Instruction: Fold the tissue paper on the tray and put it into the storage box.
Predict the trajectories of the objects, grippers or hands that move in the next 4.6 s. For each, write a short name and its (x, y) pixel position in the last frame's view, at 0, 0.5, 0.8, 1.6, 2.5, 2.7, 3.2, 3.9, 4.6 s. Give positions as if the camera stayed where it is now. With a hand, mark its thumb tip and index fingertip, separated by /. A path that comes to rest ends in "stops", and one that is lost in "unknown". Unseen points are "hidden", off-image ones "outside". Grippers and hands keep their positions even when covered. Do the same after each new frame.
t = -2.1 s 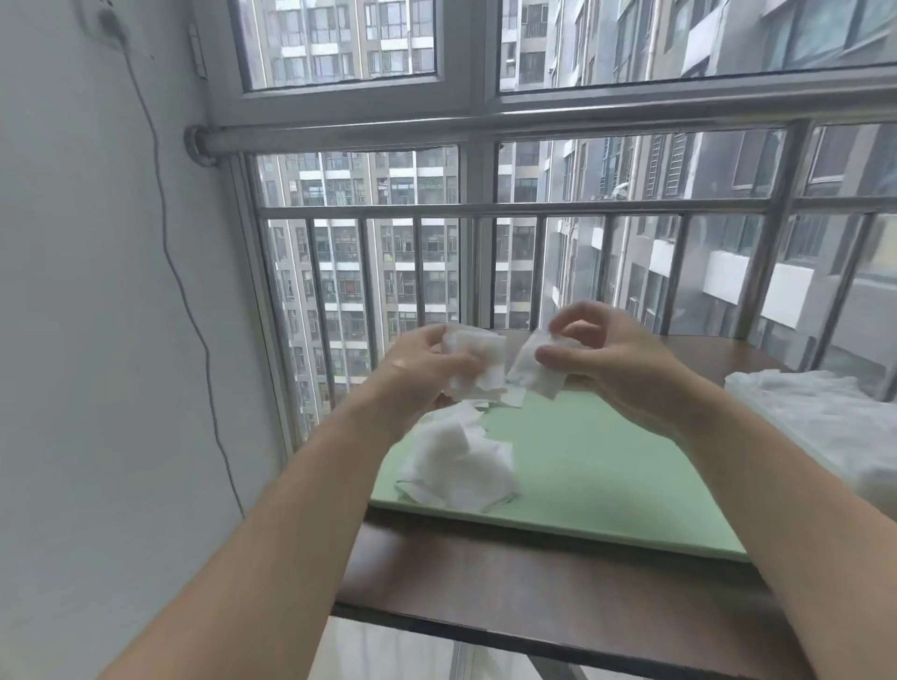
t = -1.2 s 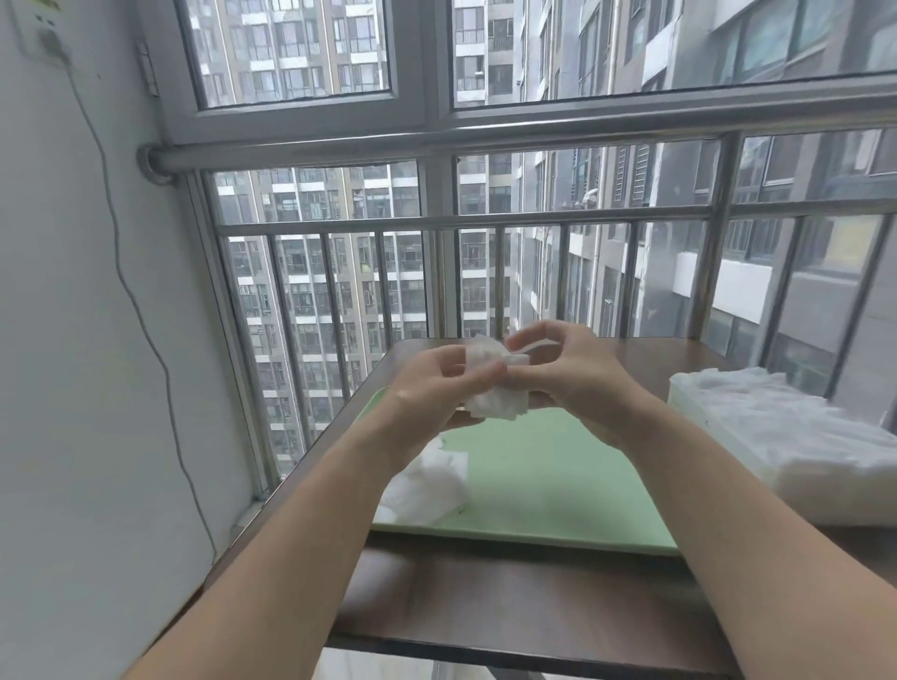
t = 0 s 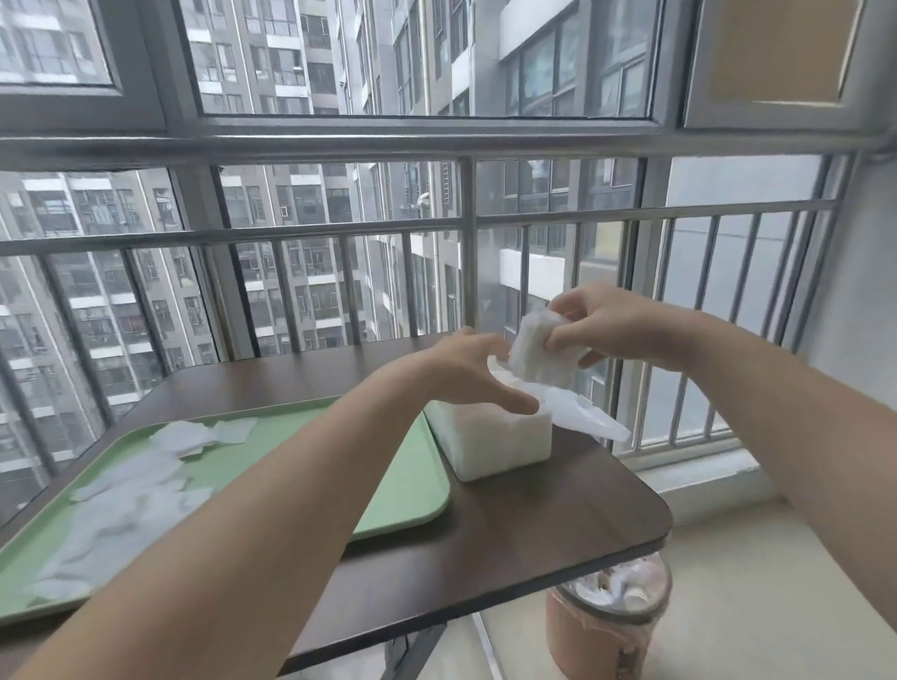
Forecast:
white tissue squares: (541, 351) (542, 349) (549, 344) (563, 343) (537, 360) (529, 362) (527, 411) (521, 423) hidden
left hand: (538, 408)/(512, 355) (536, 415)/(523, 361) (534, 419)/(524, 367) (541, 418)/(548, 369) (539, 426)/(510, 366) (531, 424)/(508, 366) (506, 412)/(503, 392) (508, 421)/(502, 390) (418, 398)/(419, 387)
right hand: (548, 344)/(540, 343) (548, 345)/(538, 342) (553, 338)/(542, 334) (563, 341)/(551, 336) (540, 356)/(520, 357) (533, 363)/(517, 355) (533, 403)/(509, 395) (535, 422)/(548, 408) (411, 390)/(395, 395)

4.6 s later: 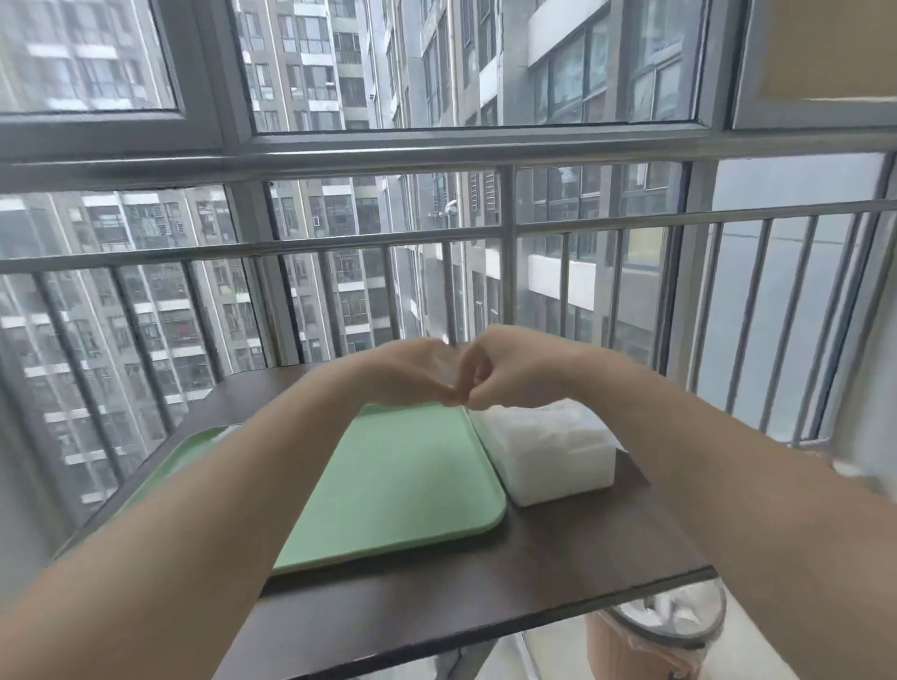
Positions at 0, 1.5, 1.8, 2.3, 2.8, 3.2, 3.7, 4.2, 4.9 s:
white tissue squares: hidden (301, 450) (306, 448) (298, 416) (271, 424) (262, 430) (271, 432) (282, 426) (288, 415)
left hand: (472, 407)/(472, 396) (252, 432)/(248, 424) (228, 420)/(227, 398) (250, 427)/(240, 388) (246, 412)/(244, 404) (256, 409)/(248, 395) (259, 410)/(254, 397) (258, 408)/(261, 395) (207, 417)/(234, 398)
right hand: (466, 399)/(451, 404) (293, 459)/(294, 426) (302, 456)/(298, 456) (279, 446)/(287, 415) (280, 425)/(268, 425) (262, 431)/(260, 423) (260, 415)/(264, 417) (266, 403)/(278, 411) (272, 394)/(285, 406)

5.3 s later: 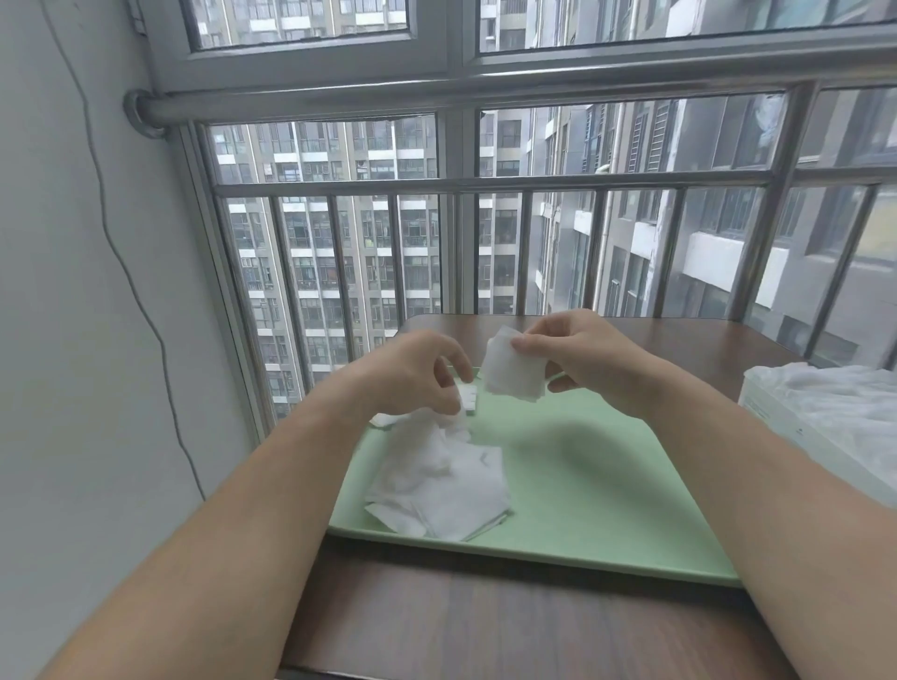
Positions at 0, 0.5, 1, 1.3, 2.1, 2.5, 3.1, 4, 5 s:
white tissue squares: (513, 366) (508, 366) (504, 368) (503, 364) (531, 355) (520, 350) (511, 351) (545, 323) (524, 321)
left hand: (458, 406)/(470, 381) (507, 347)/(512, 336) (514, 344)/(505, 323) (505, 330)/(495, 320) (466, 395)/(475, 373) (522, 337)/(513, 326) (530, 332)/(512, 330) (496, 340)/(487, 300) (533, 326)/(508, 285)
right hand: (509, 340)/(520, 354) (509, 344)/(511, 348) (507, 336)/(499, 349) (502, 351)/(500, 344) (535, 342)/(531, 340) (529, 339)/(538, 337) (524, 329)/(507, 335) (566, 312)/(569, 306) (509, 315)/(511, 303)

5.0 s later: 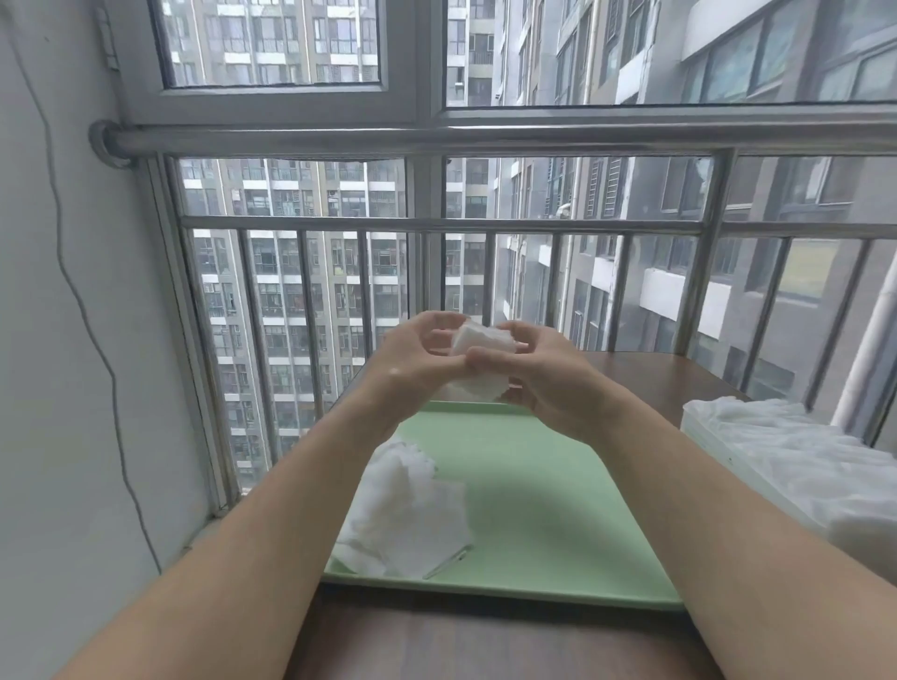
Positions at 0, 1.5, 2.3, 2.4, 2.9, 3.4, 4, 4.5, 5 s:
white tissue squares: (484, 359) outside outside outside outside outside hidden hidden hidden
left hand: (491, 364)/(469, 325) outside/(864, 419) outside/(817, 440) outside/(818, 451) (849, 485)/(796, 451) (830, 480)/(801, 456) outside/(842, 462) (621, 446)/(589, 428) (357, 430)/(403, 421)
right hand: (469, 354)/(471, 342) outside outside outside outside/(865, 496) outside/(859, 487) outside (659, 435)/(646, 429) (455, 434)/(433, 448)

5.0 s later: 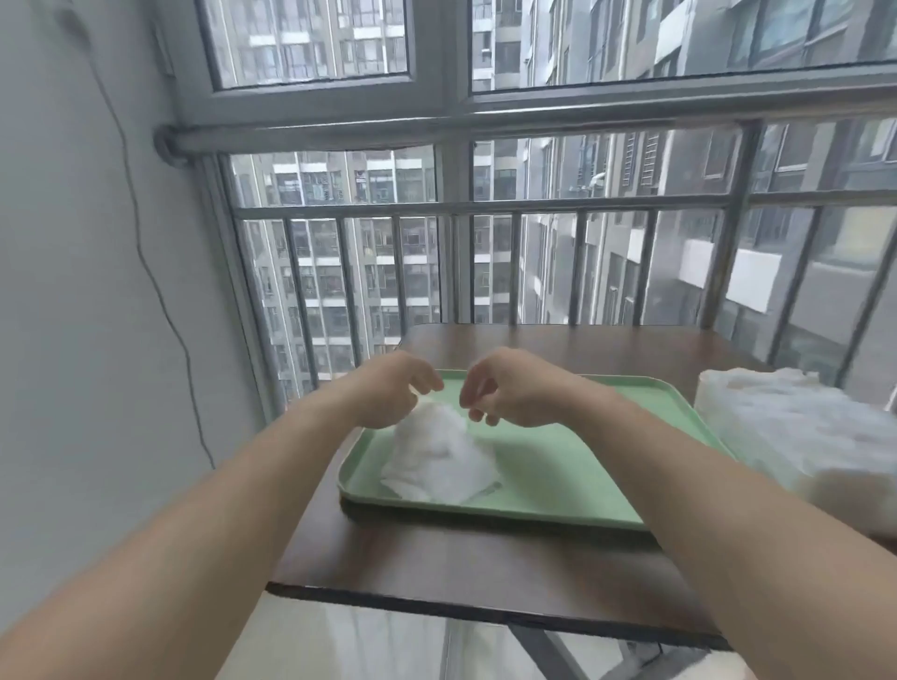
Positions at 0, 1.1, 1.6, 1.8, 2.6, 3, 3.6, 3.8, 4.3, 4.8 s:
white tissue squares: (432, 412) (474, 360) (506, 349) (517, 345) (496, 354) (494, 367) (508, 350) (496, 359) (495, 368) (492, 362)
left hand: (400, 393)/(439, 386) (475, 373)/(471, 349) (485, 432)/(493, 406) (457, 439)/(494, 417) (488, 359)/(487, 353) (501, 360)/(485, 354) (451, 350)/(436, 331) (477, 363)/(457, 335) (481, 368)/(485, 343) (479, 374)/(482, 338)
right hand: (484, 396)/(465, 408) (473, 368)/(476, 372) (508, 349)/(511, 341) (520, 349)/(521, 336) (505, 355)/(507, 349) (498, 374)/(493, 367) (515, 337)/(511, 329) (505, 347)/(491, 332) (497, 352)/(503, 332) (487, 361)/(498, 360)

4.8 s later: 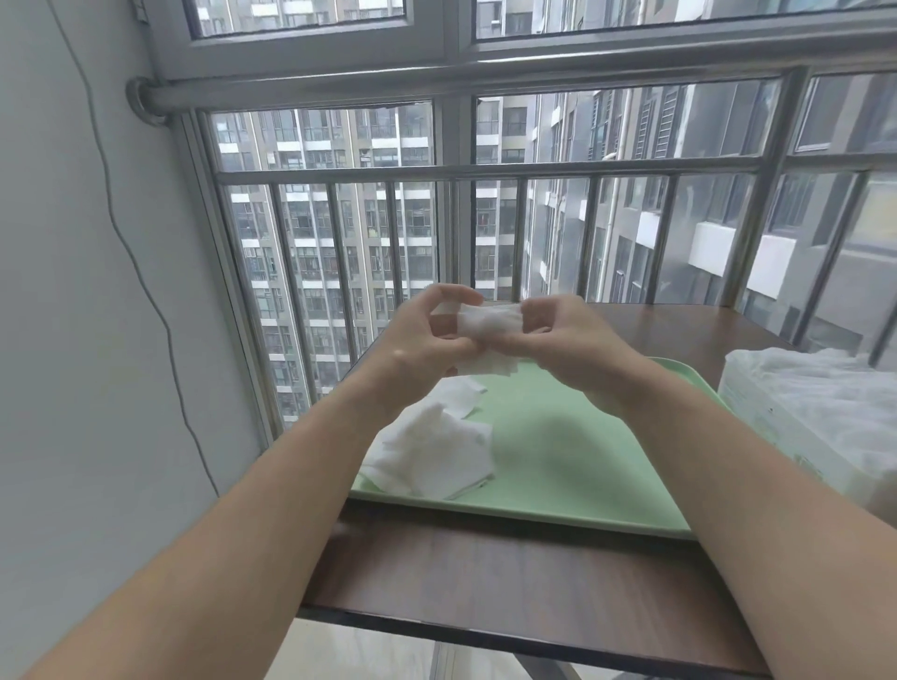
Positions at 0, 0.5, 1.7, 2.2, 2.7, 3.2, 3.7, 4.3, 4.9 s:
white tissue squares: (489, 336) (511, 330) (497, 336) (510, 337) (519, 342) (525, 339) (503, 329) (492, 330) (482, 369)
left hand: (474, 351)/(479, 309) (458, 388)/(464, 368) (505, 329)/(493, 324) (525, 326)/(476, 335) (459, 401)/(463, 393) (504, 332)/(495, 303) (508, 321)/(490, 298) (489, 306)/(473, 310) (422, 424)/(444, 377)
right hand: (484, 336)/(496, 335) (524, 326)/(532, 327) (501, 331)/(505, 330) (496, 325)/(508, 328) (511, 332)/(522, 328) (525, 350)/(532, 331) (504, 333)/(517, 302) (497, 334)/(499, 302) (482, 378)/(478, 340)

